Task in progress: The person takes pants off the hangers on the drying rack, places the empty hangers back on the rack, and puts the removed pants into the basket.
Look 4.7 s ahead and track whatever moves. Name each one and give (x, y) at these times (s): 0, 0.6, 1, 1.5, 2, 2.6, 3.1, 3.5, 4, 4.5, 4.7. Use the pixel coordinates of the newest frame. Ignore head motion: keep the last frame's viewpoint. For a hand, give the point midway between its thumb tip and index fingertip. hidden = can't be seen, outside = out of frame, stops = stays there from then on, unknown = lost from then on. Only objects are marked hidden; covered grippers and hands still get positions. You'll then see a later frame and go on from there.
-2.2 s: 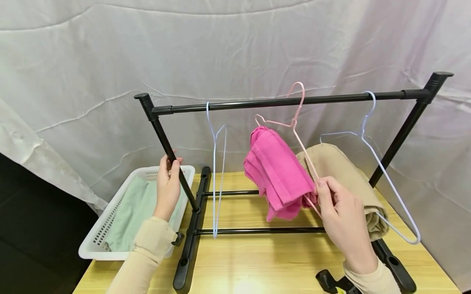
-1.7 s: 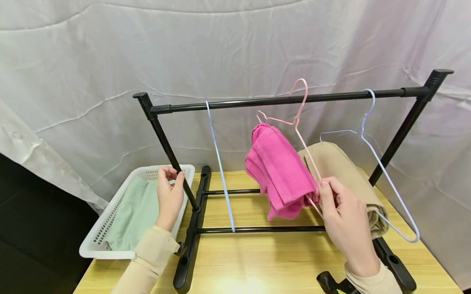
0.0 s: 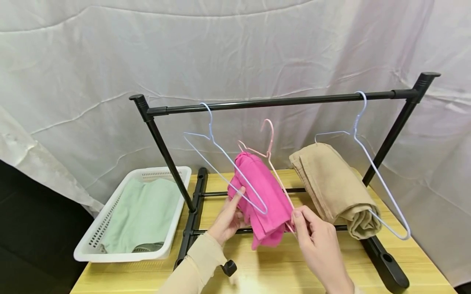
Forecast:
pink pants: (262, 198) (256, 200) (252, 203) (250, 203) (251, 206) (250, 206) (249, 205) (249, 205) (249, 202) (248, 195) (249, 196)
pink wire hanger: (271, 167) (265, 171) (264, 171) (264, 173) (267, 174) (266, 175) (267, 175) (271, 177) (276, 178) (281, 185) (281, 185)
left hand: (242, 188) (240, 191) (247, 193) (243, 191) (244, 188) (243, 188) (241, 186) (239, 185) (238, 183) (236, 177) (233, 176)
right hand: (294, 217) (287, 221) (284, 220) (284, 219) (283, 214) (285, 216) (288, 215) (291, 214) (293, 214) (295, 220) (297, 219)

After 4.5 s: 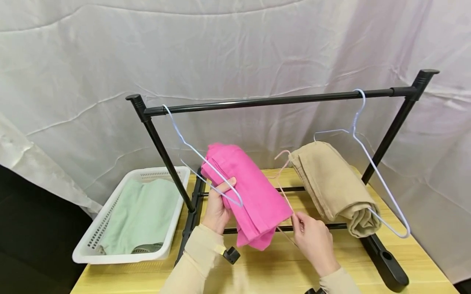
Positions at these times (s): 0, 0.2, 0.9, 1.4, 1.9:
pink pants: (247, 195) (248, 196) (244, 210) (237, 224) (224, 234)
left hand: (234, 177) (232, 176) (229, 192) (219, 206) (207, 214)

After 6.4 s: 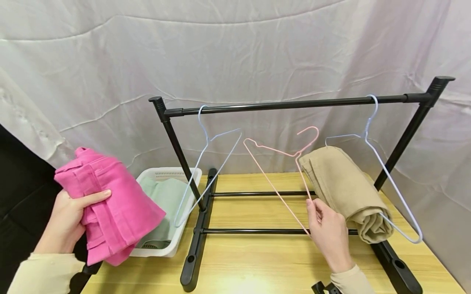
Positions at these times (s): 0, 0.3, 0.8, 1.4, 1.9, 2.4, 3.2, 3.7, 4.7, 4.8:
pink pants: hidden (123, 196) (135, 182) (142, 178) (153, 198) (158, 199) (158, 203) (157, 203) (152, 201) (152, 201)
pink wire hanger: (286, 169) (287, 170) (287, 170) (287, 169) (287, 170) (289, 170) (289, 169) (288, 169) (288, 161) (288, 160)

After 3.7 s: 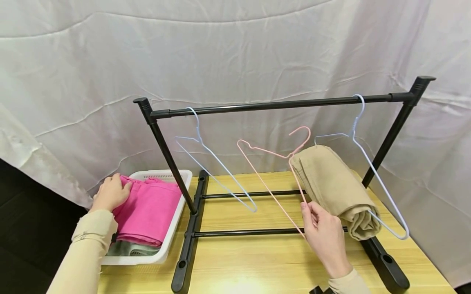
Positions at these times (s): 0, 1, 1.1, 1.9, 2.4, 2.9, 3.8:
pink pants: (144, 209) (123, 211) stops
pink wire hanger: (279, 169) (279, 161) (279, 160) (276, 150) (271, 142) (266, 139) (253, 154)
left hand: (126, 180) (158, 144) (162, 142) (169, 144) stops
right hand: (304, 211) (305, 207) (304, 206) (305, 198) (300, 188) (293, 179) (280, 191)

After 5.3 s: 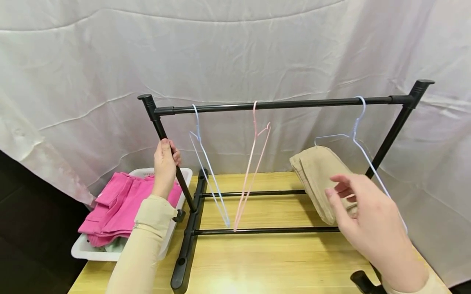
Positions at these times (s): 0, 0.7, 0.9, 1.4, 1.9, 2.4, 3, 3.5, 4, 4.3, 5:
khaki pants: (325, 180) (325, 180) (325, 180) (325, 180) (338, 186) (339, 184) (337, 175) (338, 173) (332, 177) (330, 179) (322, 196)
light blue wire hanger: (358, 154) (358, 154) (358, 154) (357, 153) (358, 153) (359, 149) (359, 142) (358, 141) (352, 146) (349, 150) (334, 168)
left hand: (171, 143) (171, 143) (171, 143) (171, 143) (171, 142) (172, 142) (165, 157) (187, 185) (229, 199) (251, 202) (276, 194)
right hand: (330, 186) (372, 170) (370, 174) (372, 181) (379, 182) (381, 179) (383, 175) (382, 179) (376, 187) (373, 191) (358, 208)

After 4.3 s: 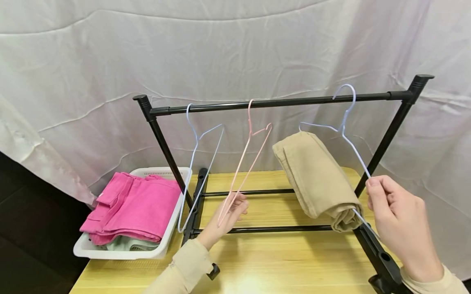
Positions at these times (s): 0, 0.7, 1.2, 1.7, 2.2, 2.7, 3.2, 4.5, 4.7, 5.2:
khaki pants: (316, 178) (308, 195) (298, 204) (291, 205) (285, 209) (279, 213) (272, 215) (259, 212) (258, 212) (254, 216)
light blue wire hanger: (344, 148) (329, 166) (314, 176) (306, 178) (301, 181) (297, 182) (292, 184) (286, 188) stops
left hand: (249, 201) (275, 193) (281, 189) (281, 191) (276, 192) (270, 195) (261, 196) (249, 192) (247, 193) (241, 200)
right hand: (370, 189) (355, 207) (343, 217) (334, 220) (329, 221) (325, 220) (321, 221) (317, 220) stops

